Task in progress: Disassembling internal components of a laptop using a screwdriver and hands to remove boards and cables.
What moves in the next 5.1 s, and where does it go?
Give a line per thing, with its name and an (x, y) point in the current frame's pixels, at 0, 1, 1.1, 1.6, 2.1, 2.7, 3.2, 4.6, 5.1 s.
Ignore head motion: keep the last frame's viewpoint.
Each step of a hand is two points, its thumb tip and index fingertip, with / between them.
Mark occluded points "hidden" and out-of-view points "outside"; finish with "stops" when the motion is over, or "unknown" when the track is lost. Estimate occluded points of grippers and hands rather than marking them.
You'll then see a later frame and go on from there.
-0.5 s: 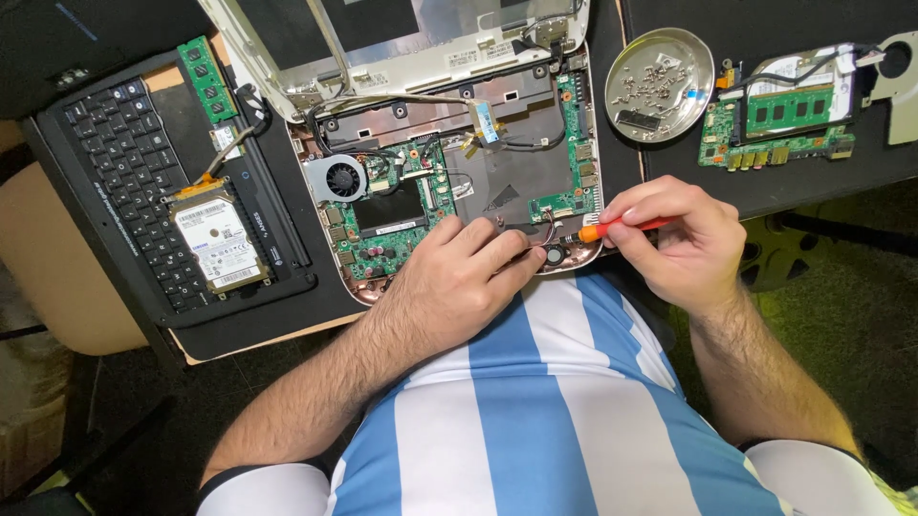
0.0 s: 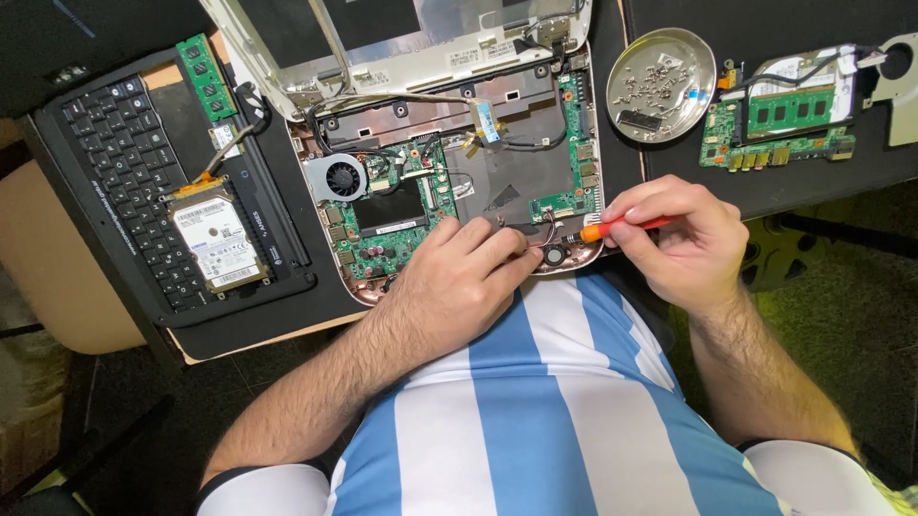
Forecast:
red and orange screwdriver: (621, 228) (622, 229) (621, 229) (619, 229) (616, 227) (623, 226) (620, 227) (654, 221) (641, 198)
left hand: (519, 265)/(531, 257) (523, 242)/(507, 249) (524, 246)/(510, 251) (532, 238)/(511, 253) (530, 237)/(510, 251) (533, 239)/(513, 248) (507, 243)/(507, 237) (510, 273)/(498, 260) (384, 284)/(366, 301)
right hand: (610, 217)/(629, 218) (615, 224)/(634, 217) (615, 224)/(632, 216) (615, 225)/(630, 215) (610, 220)/(624, 215) (619, 218)/(637, 212) (611, 220)/(634, 211) (634, 225)/(667, 220) (628, 192)/(645, 203)

